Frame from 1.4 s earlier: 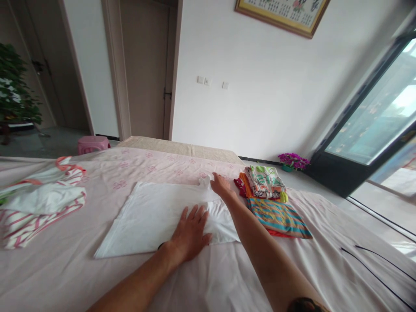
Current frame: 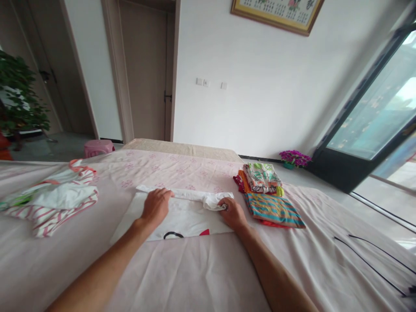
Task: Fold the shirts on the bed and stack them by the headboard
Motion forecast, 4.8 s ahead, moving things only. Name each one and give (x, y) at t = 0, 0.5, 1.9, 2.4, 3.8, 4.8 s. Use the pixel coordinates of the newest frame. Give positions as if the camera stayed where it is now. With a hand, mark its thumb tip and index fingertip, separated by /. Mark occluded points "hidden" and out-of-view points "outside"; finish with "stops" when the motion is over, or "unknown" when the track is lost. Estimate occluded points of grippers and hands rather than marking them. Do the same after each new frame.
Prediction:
left hand: (166, 200)/(175, 198) (143, 191)/(146, 191) (131, 205)/(134, 208) (144, 202)/(142, 206) (226, 224)/(231, 222) (235, 235)/(232, 240)
right hand: (225, 211)/(219, 207) (228, 202)/(225, 199) (224, 219)/(215, 212) (222, 215)/(217, 218) (239, 203)/(232, 192) (224, 206)/(220, 198)

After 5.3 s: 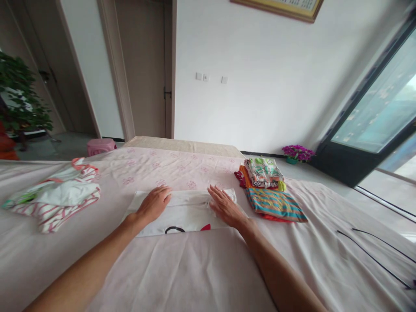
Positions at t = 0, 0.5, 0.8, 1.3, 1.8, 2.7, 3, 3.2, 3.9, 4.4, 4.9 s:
white T-shirt with red and black lettering: (180, 213) (180, 213) (183, 213) (184, 213) (184, 213) (181, 213) (178, 213) (178, 212) (181, 212) (188, 211) (207, 212)
left hand: (171, 196)/(174, 192) (158, 205)/(158, 193) (175, 212)/(182, 205) (175, 212)/(178, 206) (175, 211)/(181, 205) (165, 204)/(166, 193) (155, 200)/(152, 189) (146, 199)/(142, 188) (136, 205)/(128, 207) (164, 192)/(161, 192) (203, 193)/(202, 195)
right hand: (211, 205)/(208, 191) (211, 215)/(205, 199) (211, 216)/(205, 200) (205, 210)/(199, 204) (196, 211)/(190, 203) (197, 214)/(189, 205) (197, 216)/(189, 204) (196, 217)/(189, 204) (223, 200)/(217, 196) stops

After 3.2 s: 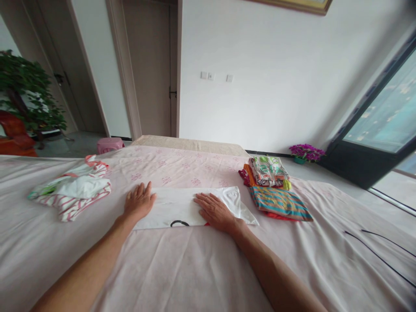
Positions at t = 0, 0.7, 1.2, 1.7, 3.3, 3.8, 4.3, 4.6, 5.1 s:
white T-shirt with red and black lettering: (183, 208) (186, 208) (193, 206) (211, 209) (177, 204) (186, 206) (197, 209) (190, 205) (192, 203)
left hand: (153, 194)/(149, 184) (144, 199)/(137, 202) (170, 188)/(167, 187) (207, 190)/(206, 192) (161, 187)/(159, 187) unknown
right hand: (201, 213)/(194, 200) (227, 197)/(221, 193) (228, 199)/(221, 195) (227, 199)/(221, 196) (239, 194)/(236, 188) (239, 197)/(233, 190) (239, 198)/(232, 192) (239, 198)/(232, 192) (226, 198)/(220, 190)

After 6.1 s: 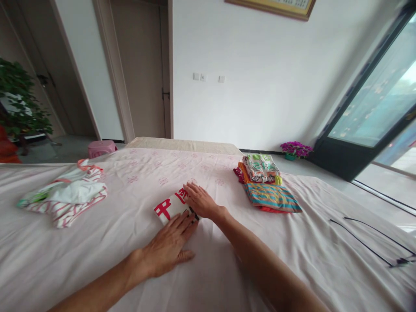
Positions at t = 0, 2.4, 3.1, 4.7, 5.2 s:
white T-shirt with red and black lettering: (177, 207) (263, 163) hidden (262, 168) (262, 168)
folded teal and orange patterned garment: (272, 198) (272, 198) (272, 198) (278, 123) (261, 155)
right hand: (187, 199)/(184, 187) (253, 163)/(253, 156) unknown

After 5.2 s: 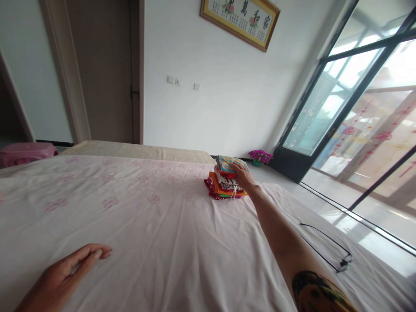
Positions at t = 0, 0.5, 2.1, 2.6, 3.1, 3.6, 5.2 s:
white top with coral trim: hidden hidden outside outside (76, 240) (99, 249) (99, 249)
red and white striped garment: hidden hidden outside outside (36, 298) (37, 235) hidden
right hand: (236, 176)/(229, 163) (225, 168)/(221, 164) (230, 220)/(231, 212) (188, 229)/(185, 218) (190, 230)/(185, 219) (189, 231)/(185, 220) (157, 261)/(147, 252)

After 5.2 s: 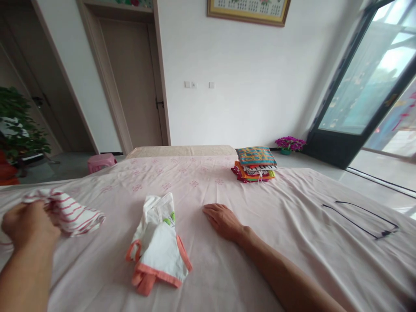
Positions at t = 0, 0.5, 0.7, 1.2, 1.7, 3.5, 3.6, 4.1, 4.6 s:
white top with coral trim: (158, 244) (159, 244) (159, 244) (159, 243) (176, 234) (182, 156) (185, 177) (180, 181) (197, 207)
right hand: (209, 217)/(201, 213) (209, 217)/(202, 212) (209, 217)/(202, 213) (209, 218)/(202, 212) (198, 195)/(195, 178) (232, 151)/(233, 150) (231, 178)/(230, 174) (237, 177)/(237, 176) (237, 156)/(237, 152)

